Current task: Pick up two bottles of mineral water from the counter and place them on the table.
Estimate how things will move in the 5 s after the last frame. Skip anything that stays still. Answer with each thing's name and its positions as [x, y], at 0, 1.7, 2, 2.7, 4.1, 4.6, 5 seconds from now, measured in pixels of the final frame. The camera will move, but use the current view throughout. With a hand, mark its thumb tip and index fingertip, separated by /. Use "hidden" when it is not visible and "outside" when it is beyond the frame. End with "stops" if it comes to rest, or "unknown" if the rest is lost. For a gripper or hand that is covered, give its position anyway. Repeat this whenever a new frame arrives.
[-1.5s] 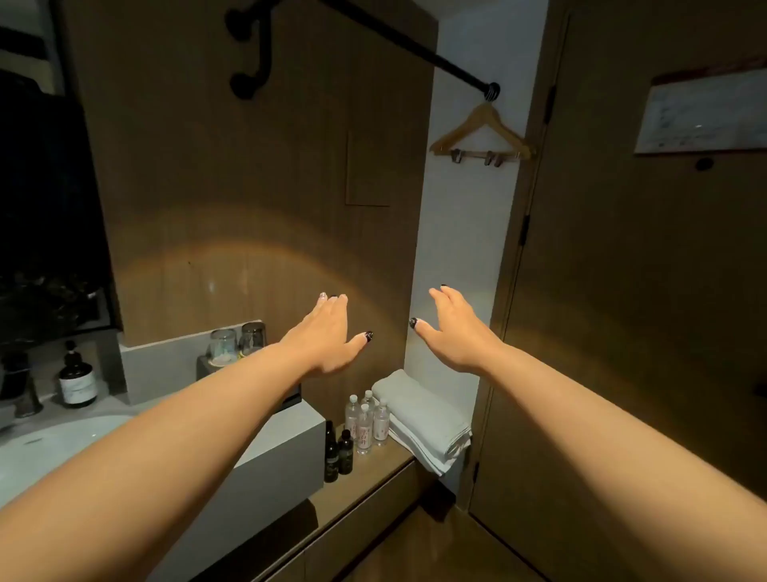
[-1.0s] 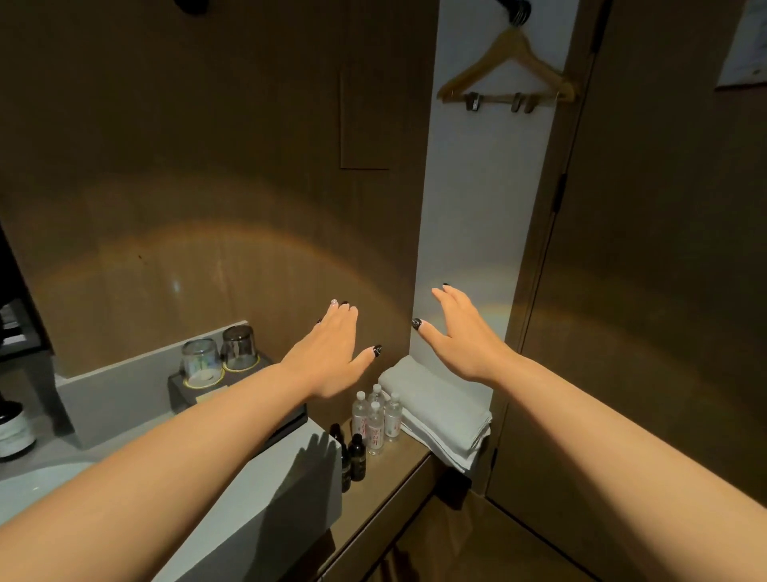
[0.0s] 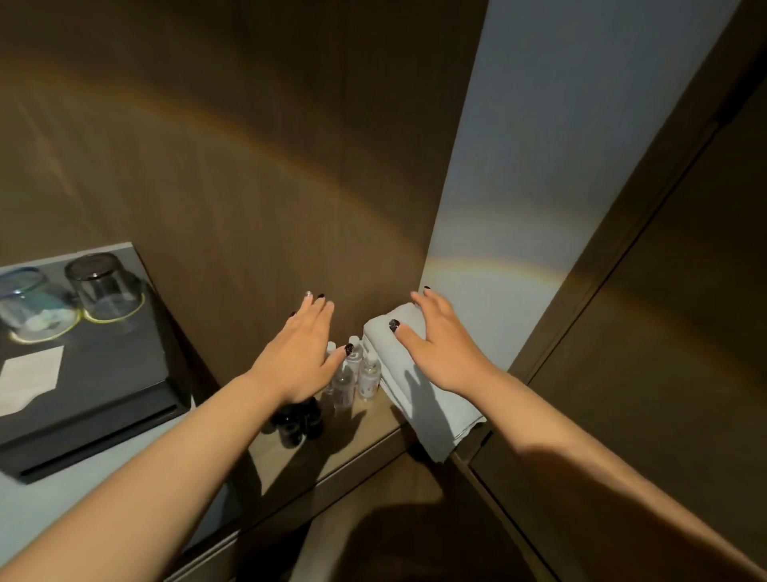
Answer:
clear water bottle with white and red label: [344, 385] [344, 385] [343, 384] [325, 377] [322, 400] [324, 387] [326, 380]
clear water bottle with white and red label: [369, 376] [369, 376] [369, 376] [369, 376] [369, 376] [372, 378] [373, 359]
right hand: [397, 321]/[412, 288] [373, 354]/[371, 347] [371, 367]/[372, 349] [341, 388]/[350, 355] [358, 363]/[368, 343] [366, 360]/[369, 355] [368, 326]/[378, 323]

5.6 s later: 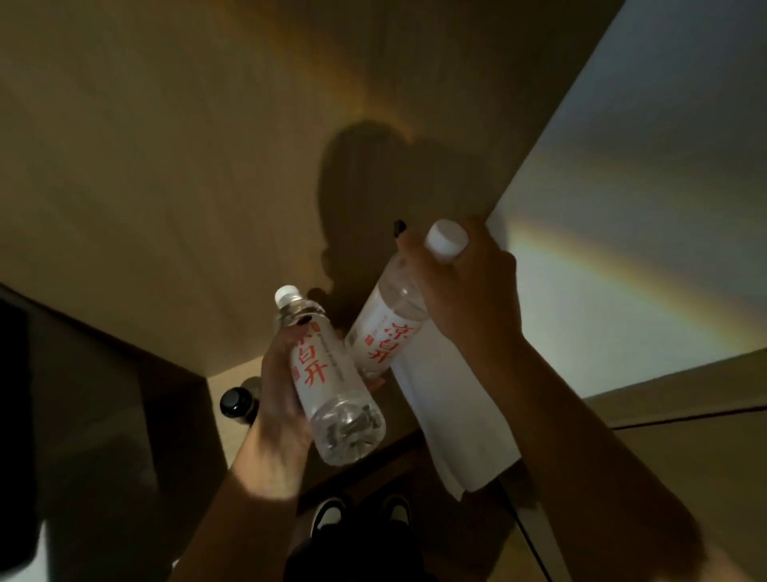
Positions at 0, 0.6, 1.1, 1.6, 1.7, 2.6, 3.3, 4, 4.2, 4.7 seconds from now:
clear water bottle with white and red label: [326, 378] [464, 413] outside hidden hidden hidden hidden hidden hidden hidden
clear water bottle with white and red label: [398, 306] [682, 225] outside outside outside hidden hidden hidden hidden hidden
left hand: [315, 316]/[331, 325] [432, 240]/[460, 275] outside unknown
right hand: [400, 224]/[434, 221] outside/[592, 142] unknown

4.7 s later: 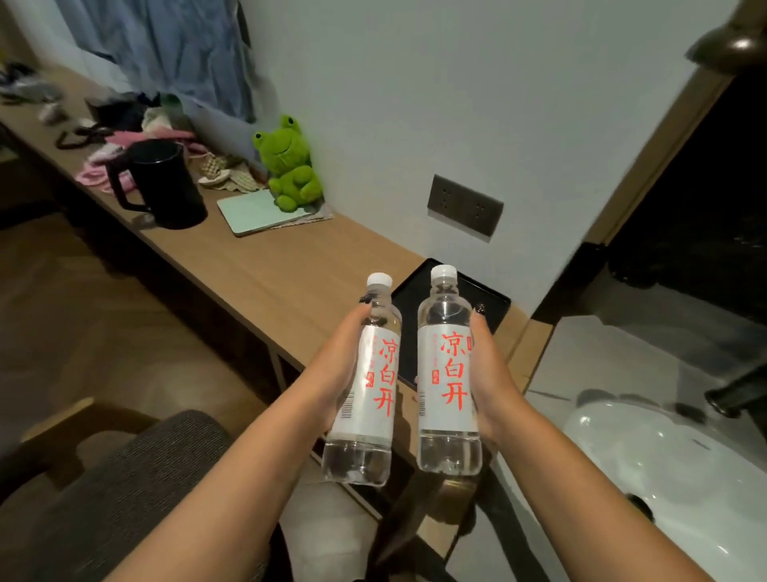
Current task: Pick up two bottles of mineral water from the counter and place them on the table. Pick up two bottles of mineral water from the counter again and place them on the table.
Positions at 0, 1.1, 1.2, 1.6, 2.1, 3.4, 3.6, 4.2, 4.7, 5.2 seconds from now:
clear water bottle with white and red label: [368, 384] [333, 220] [333, 214] [347, 198] [354, 212] [354, 220] [354, 220] hidden hidden hidden
clear water bottle with white and red label: [446, 376] [429, 292] [424, 280] [424, 271] [417, 289] [396, 252] [396, 252] [396, 252] hidden hidden
left hand: [378, 308]/[395, 341] [353, 199]/[349, 211] [355, 198]/[348, 204] [365, 201]/[359, 190] [363, 224]/[362, 207] [414, 242]/[412, 183] [454, 301]/[460, 232] outside outside unknown
right hand: [467, 311]/[434, 353] [392, 210]/[394, 223] [386, 201]/[389, 217] [379, 212]/[405, 217] [374, 229]/[393, 232] [423, 268]/[460, 241] [457, 323]/[504, 290] outside outside unknown

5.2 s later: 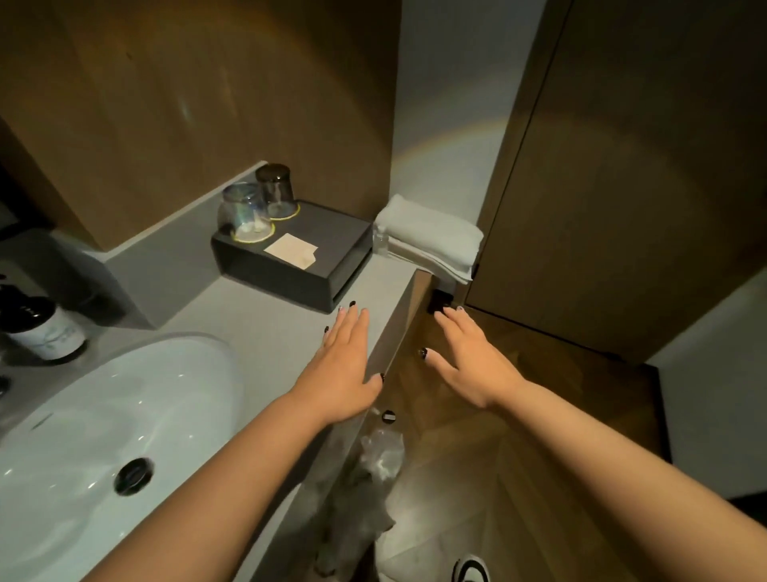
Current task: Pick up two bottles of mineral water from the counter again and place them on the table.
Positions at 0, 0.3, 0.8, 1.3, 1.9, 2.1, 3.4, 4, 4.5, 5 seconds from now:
clear water bottle with white and red label: hidden [366, 257] [366, 257] [366, 257] [366, 257] [366, 257] [366, 256] [372, 239] [375, 244] [386, 249]
left hand: [383, 368]/[365, 301] [458, 320]/[437, 266] [482, 259]/[465, 222] [457, 228]/[442, 206] [432, 208]/[421, 190] [423, 207]/[404, 193] [370, 247]/[357, 249] [367, 224]/[361, 230] [360, 227]/[361, 235] [364, 238]/[371, 236]
right hand: [423, 348]/[435, 306] [494, 306]/[495, 272] [512, 254]/[507, 227] [491, 214]/[484, 195] [463, 189]/[452, 178] [448, 190]/[436, 180] [404, 245]/[394, 240] [396, 234]/[384, 231] [403, 253]/[393, 246] [404, 240]/[397, 246]

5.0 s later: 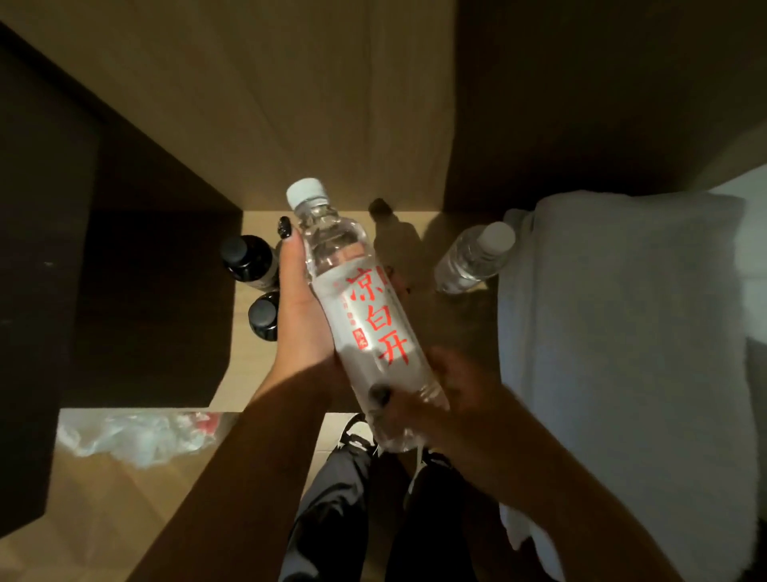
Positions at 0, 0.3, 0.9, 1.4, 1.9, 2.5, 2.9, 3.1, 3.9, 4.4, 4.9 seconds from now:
clear water bottle with white and red label: [366, 318] [357, 324] [354, 320] [376, 321] [337, 320] hidden hidden hidden hidden hidden hidden
clear water bottle with white and red label: [472, 258] [472, 258] [471, 256] [502, 232] hidden hidden hidden hidden hidden hidden hidden
left hand: [309, 227]/[373, 240] [293, 235]/[358, 246] [352, 250]/[359, 260] [369, 228]/[369, 230] outside/[335, 83] unknown
right hand: [368, 398]/[384, 359] [477, 254]/[556, 212] [460, 233]/[481, 230] [519, 152]/[536, 159] unknown

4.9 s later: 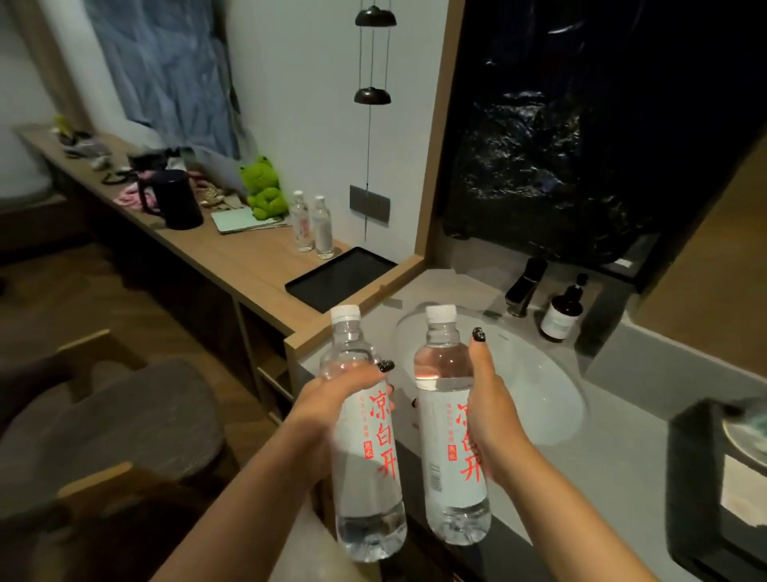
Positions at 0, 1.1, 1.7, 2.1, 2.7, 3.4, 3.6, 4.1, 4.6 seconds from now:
clear water bottle with white and red label: [363, 438] [277, 296] [270, 250] [277, 242] [295, 247] [299, 247] [294, 239] [291, 232] [291, 232]
clear water bottle with white and red label: [451, 428] [320, 265] [311, 236] [306, 228] [307, 227] [301, 228] stops
left hand: [386, 372]/[382, 380] [273, 234]/[278, 240] [268, 196]/[271, 206] [278, 201]/[275, 198] [290, 222]/[289, 216] [289, 223]/[290, 217] [285, 206]/[281, 202] [297, 189]/[301, 164] [312, 257]/[332, 230]
right hand: [469, 343]/[435, 392] [327, 210]/[312, 239] [320, 189]/[305, 215] [311, 197]/[318, 206] [300, 208]/[316, 213] [290, 207]/[309, 219] [288, 206]/[310, 212] [296, 217]/[324, 205] [301, 269]/[341, 257]

